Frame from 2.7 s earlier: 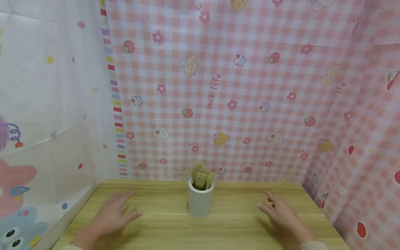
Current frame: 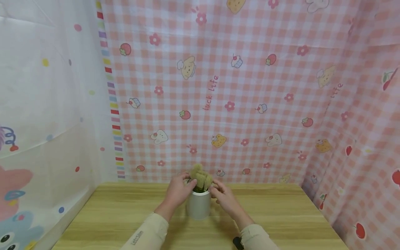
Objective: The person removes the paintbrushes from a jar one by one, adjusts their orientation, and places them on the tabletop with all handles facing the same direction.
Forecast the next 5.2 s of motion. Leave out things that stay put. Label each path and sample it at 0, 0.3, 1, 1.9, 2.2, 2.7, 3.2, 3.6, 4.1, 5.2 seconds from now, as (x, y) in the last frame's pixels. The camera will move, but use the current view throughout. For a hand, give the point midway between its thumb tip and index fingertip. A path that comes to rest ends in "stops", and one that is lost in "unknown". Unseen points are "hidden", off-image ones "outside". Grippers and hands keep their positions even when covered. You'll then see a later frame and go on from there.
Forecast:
yellow-handled paintbrush: hidden hidden (193, 182) (192, 180) (192, 176) (185, 166) (173, 195) (176, 223) (185, 238) (192, 242)
left hand: (194, 177) (195, 177) (194, 175) (191, 165) (189, 159) (176, 148) (168, 172) (173, 197) (182, 215) (192, 233)

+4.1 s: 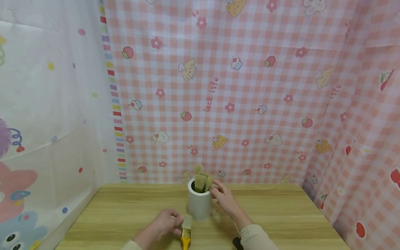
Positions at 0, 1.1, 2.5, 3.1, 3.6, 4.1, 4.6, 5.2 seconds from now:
yellow-handled paintbrush: (186, 238) (194, 242) (199, 240) stops
left hand: (183, 215) (194, 233) (198, 231) (199, 232) (190, 203) (193, 175) (198, 177) (199, 178)

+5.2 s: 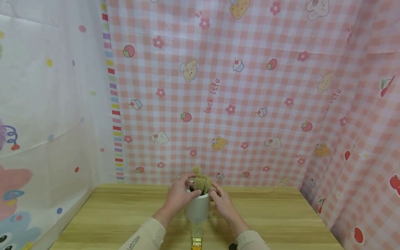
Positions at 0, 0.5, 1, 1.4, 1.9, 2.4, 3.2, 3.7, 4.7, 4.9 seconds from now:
yellow-handled paintbrush: (199, 186) (198, 186) (197, 185) (196, 182) (194, 176) (188, 170) (177, 214) (180, 241) (183, 244) (184, 243)
left hand: (198, 180) (197, 180) (197, 173) (195, 166) (190, 159) (181, 152) (176, 188) (180, 221) (184, 229) (184, 229)

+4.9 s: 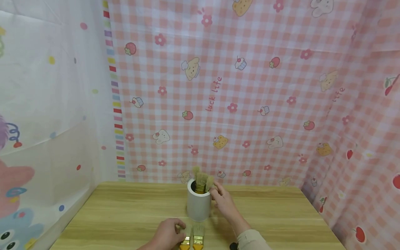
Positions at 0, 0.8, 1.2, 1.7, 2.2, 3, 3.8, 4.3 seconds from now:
left hand: (186, 227) (186, 226) (191, 199) (196, 177) (197, 176) (201, 178) (198, 173) (199, 170)

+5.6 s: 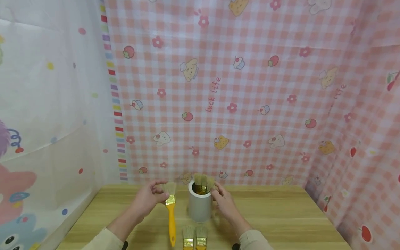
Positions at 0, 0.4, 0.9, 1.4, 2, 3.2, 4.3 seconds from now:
yellow-handled paintbrush: (171, 210) (169, 234) (171, 242) (174, 244) stops
left hand: (170, 185) (170, 214) (173, 225) (174, 231) (175, 231) (179, 188) (209, 175)

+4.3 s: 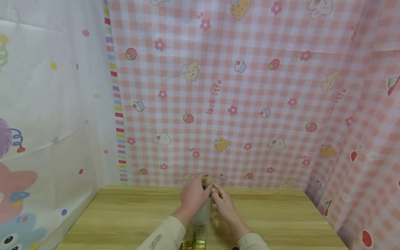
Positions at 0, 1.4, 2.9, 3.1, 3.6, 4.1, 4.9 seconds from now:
yellow-handled paintbrush: (207, 183) (196, 179) (157, 249) outside (160, 247) (160, 247) hidden
left hand: (209, 177) (191, 162) (160, 231) (160, 232) (163, 221) (193, 176) (199, 178)

